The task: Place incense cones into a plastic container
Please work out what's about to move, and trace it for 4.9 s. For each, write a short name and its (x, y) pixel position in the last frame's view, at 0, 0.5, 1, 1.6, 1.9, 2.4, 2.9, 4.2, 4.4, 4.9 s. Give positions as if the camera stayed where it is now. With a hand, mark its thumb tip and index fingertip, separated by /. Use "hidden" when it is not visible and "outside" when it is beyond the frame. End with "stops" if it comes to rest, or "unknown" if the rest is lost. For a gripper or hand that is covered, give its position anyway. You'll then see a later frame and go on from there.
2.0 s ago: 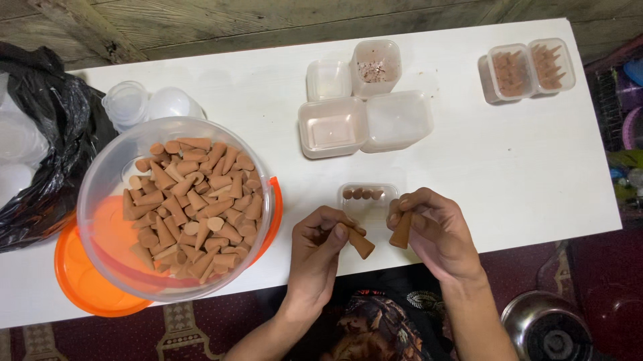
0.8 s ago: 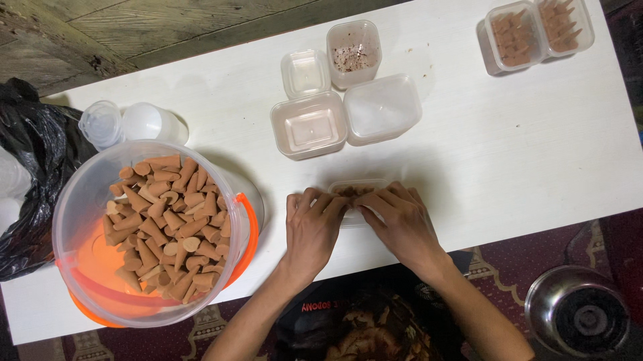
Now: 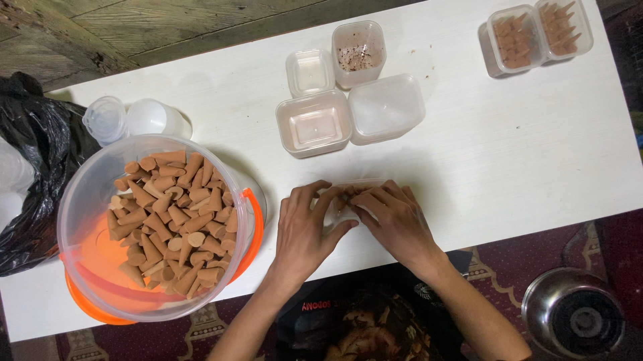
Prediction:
left hand: (355, 221)/(340, 193) (357, 233)/(337, 181) (357, 233)/(336, 183) (357, 234)/(336, 183) (356, 234)/(335, 183) (357, 234)/(335, 183) (357, 235)/(335, 183) (347, 251)/(318, 196) (340, 313)/(326, 245) outside/(140, 337)
right hand: (360, 207)/(354, 203) (348, 210)/(345, 209) (346, 210)/(347, 206) (355, 211)/(355, 211) (358, 210)/(357, 210) (349, 210)/(350, 206) (343, 209)/(348, 207) (355, 212)/(351, 194) (354, 206)/(356, 192) (295, 210)/(297, 195)

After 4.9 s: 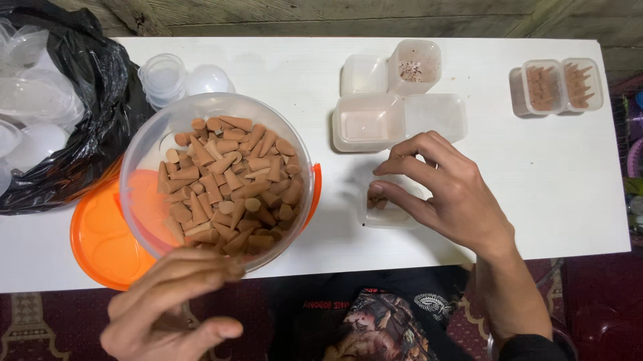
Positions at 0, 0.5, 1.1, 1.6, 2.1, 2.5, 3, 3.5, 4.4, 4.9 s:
brown incense cone: hidden hidden hidden hidden hidden hidden (250, 147) (255, 153) (262, 159) (295, 172)
left hand: (247, 328)/(221, 279) (171, 169)/(176, 153) (146, 143)/(157, 129) (152, 147)/(153, 130) (164, 168)/(176, 141) (200, 193)/(221, 175) (204, 193)/(210, 201) (172, 205)/(177, 190) (186, 215)/(215, 165) (189, 219)/(172, 204)
right hand: (373, 187)/(378, 174) (285, 156)/(271, 157) (266, 142)/(265, 152) (255, 150)/(263, 153) (246, 153)/(245, 144) (272, 136)/(278, 139) (267, 145)/(269, 138) (278, 143)/(284, 146) (286, 151)/(269, 153) (325, 179)/(306, 162)

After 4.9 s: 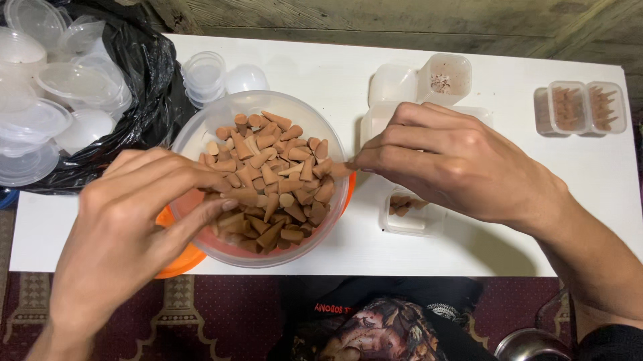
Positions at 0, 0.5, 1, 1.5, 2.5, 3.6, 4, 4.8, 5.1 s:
brown incense cone: (341, 169) (452, 199) (450, 214) hidden hidden hidden hidden hidden hidden
brown incense cone: (242, 198) (438, 260) (431, 215) hidden hidden hidden hidden hidden hidden
left hand: (235, 207)/(221, 192) (422, 273)/(428, 261) (431, 215)/(429, 212) (418, 211)/(417, 209) (414, 212)/(412, 209) (415, 309)/(426, 301) (345, 327)/(344, 308) (207, 179)/(212, 161) (216, 184)/(231, 171)
right hand: (369, 179)/(354, 160) (494, 210)/(466, 199) (455, 220)/(455, 220) (428, 217)/(429, 219) (430, 214)/(428, 214) (457, 198)/(462, 179) (357, 174)/(352, 161) (282, 216)/(271, 222) (275, 186)/(273, 181)

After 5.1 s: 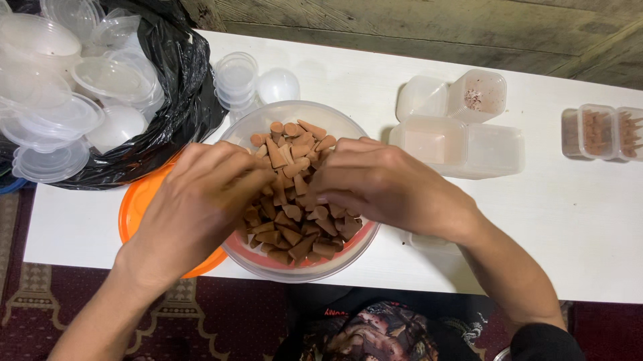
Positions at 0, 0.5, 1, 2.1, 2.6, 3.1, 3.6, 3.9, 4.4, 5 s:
brown incense cone: hidden (330, 179) (335, 181) (343, 184) (343, 184) (343, 190) (381, 202) (433, 213) (489, 232) (485, 239)
brown incense cone: hidden hidden hidden hidden hidden (272, 178) (323, 198) (369, 212) (486, 272) (450, 239)
left hand: (251, 194)/(268, 182) (263, 206)/(280, 203) (261, 188)/(285, 171) (232, 176)/(243, 196) (247, 198)/(238, 205) (263, 191)/(268, 172) (318, 213)/(340, 187) (374, 223)/(357, 212) (482, 287)/(484, 272) (451, 249)/(454, 240)
right hand: (316, 202)/(313, 197) (343, 181)/(338, 145) (349, 180)/(341, 160) (353, 188)/(349, 169) (353, 186)/(348, 169) (352, 192)/(349, 175) (391, 206)/(395, 186) (443, 219)/(448, 198) (505, 237)/(505, 222) (498, 250)/(489, 240)

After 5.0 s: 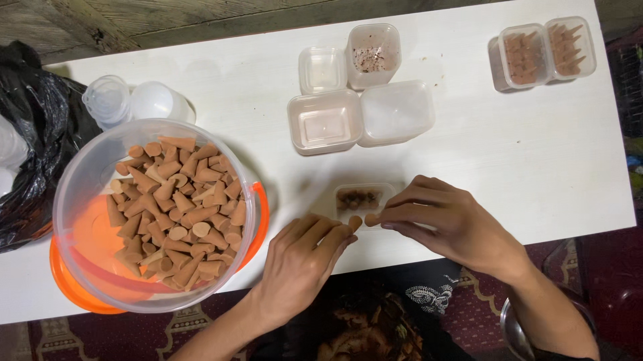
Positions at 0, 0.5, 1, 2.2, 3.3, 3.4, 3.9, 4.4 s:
brown incense cone: (355, 223) hidden hidden (342, 217) (342, 217) (342, 217) hidden hidden
left hand: (353, 235)/(352, 225) (333, 217)/(346, 217) (328, 223)/(350, 214) (341, 232)/(336, 207) (244, 350)/(244, 332) (226, 350)/(226, 330) (174, 340)/(156, 321) (142, 316)/(122, 303)
right hand: (387, 229)/(377, 220) (370, 218)/(365, 221) (364, 215)/(362, 220) (355, 216)/(352, 218) (371, 200)/(367, 185) (363, 201)/(359, 185) (284, 204)/(278, 193) (203, 192)/(195, 182)

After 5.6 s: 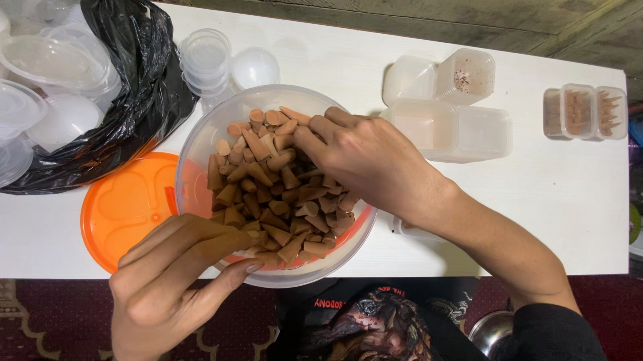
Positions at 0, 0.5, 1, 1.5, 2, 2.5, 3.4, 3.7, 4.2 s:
brown incense cone: hidden (333, 144) (340, 183) (330, 181) (291, 151) (272, 137) (268, 139) (260, 133) (260, 132)
left hand: (254, 256)/(242, 245) (254, 247)/(246, 241) (278, 216)/(262, 200) (333, 190)/(336, 169) (291, 159)/(290, 147) (269, 144)/(275, 126) (271, 139)/(268, 134) (259, 136)/(261, 113) (260, 138)/(242, 98)
right hand: (340, 138)/(317, 139) (377, 150)/(352, 159) (367, 182)/(349, 178) (355, 192)/(353, 181) (371, 123)/(384, 99) (351, 129)/(355, 115) (315, 141)/(295, 139) (307, 106)/(309, 108) (292, 100)/(300, 113)

